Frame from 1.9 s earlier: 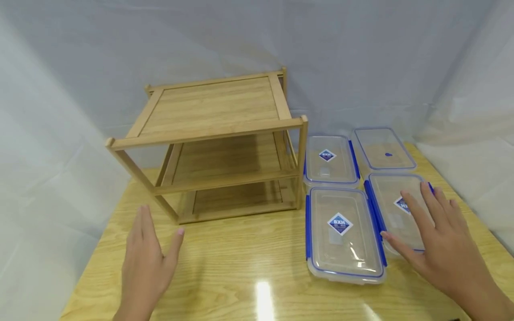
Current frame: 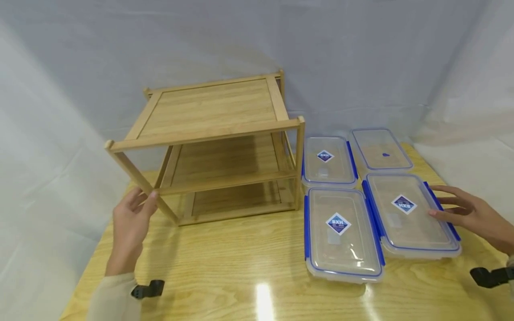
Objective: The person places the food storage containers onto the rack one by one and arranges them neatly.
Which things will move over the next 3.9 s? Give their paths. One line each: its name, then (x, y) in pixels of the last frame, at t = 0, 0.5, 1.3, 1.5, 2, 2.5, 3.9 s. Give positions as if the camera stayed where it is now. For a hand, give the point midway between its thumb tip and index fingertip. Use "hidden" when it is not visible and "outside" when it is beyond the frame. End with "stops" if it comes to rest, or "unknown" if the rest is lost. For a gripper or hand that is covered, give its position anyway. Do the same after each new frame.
clear food container with blue clips: (408, 214) (408, 214) (410, 214) (414, 214) (424, 208) (434, 193) (382, 98)
right hand: (415, 195) (411, 195) (418, 196) (422, 196) (437, 192) (451, 177) (400, 81)

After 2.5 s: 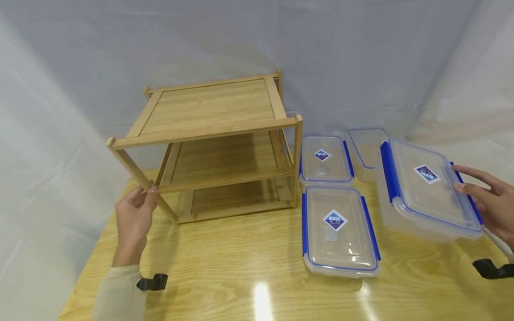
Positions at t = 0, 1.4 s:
clear food container with blue clips: (426, 189) (376, 97)
right hand: (444, 174) (393, 81)

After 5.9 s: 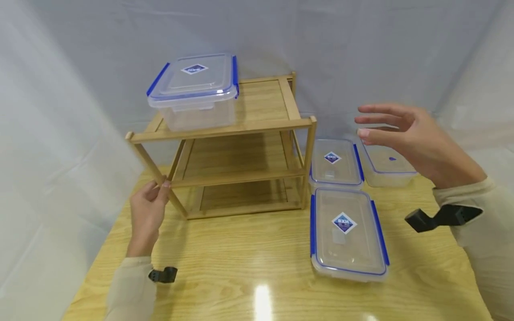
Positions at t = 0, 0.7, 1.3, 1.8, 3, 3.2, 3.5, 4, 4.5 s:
clear food container with blue clips: (347, 233) (347, 233) (347, 233) (347, 232) (348, 232) (349, 231) (350, 230) (355, 226) (366, 214)
right hand: (352, 123) (383, 183) (370, 207) (361, 213) (359, 212) (360, 211) (361, 211) (368, 207) (383, 198)

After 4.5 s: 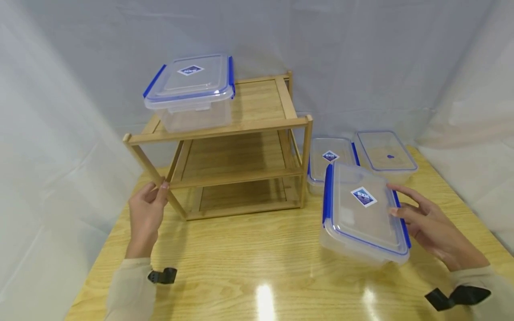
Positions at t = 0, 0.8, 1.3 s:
clear food container with blue clips: (364, 212) (387, 160) (384, 121)
right hand: (381, 195) (407, 148) (405, 109)

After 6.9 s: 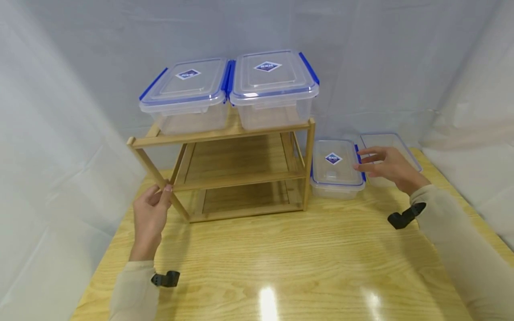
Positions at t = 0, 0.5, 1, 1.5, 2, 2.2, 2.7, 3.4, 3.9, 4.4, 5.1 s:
smaller clear food container with blue clips: (337, 167) (337, 167) (337, 167) (336, 167) (334, 167) (334, 167) (335, 169) (341, 168) (354, 168) (367, 182) (368, 213)
right hand: (345, 160) (348, 167) (346, 168) (343, 169) (343, 169) (344, 170) (346, 171) (355, 170) (370, 174) (387, 191) (395, 224)

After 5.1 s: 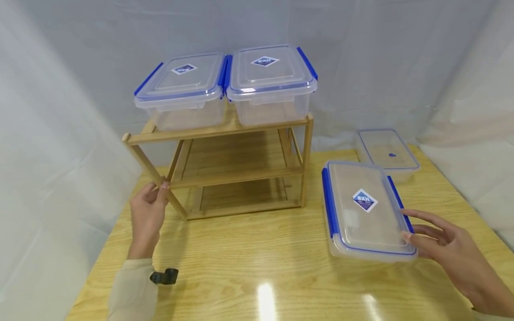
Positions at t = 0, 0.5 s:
smaller clear food container with blue clips: (366, 210) (338, 228)
right hand: (392, 220) (368, 231)

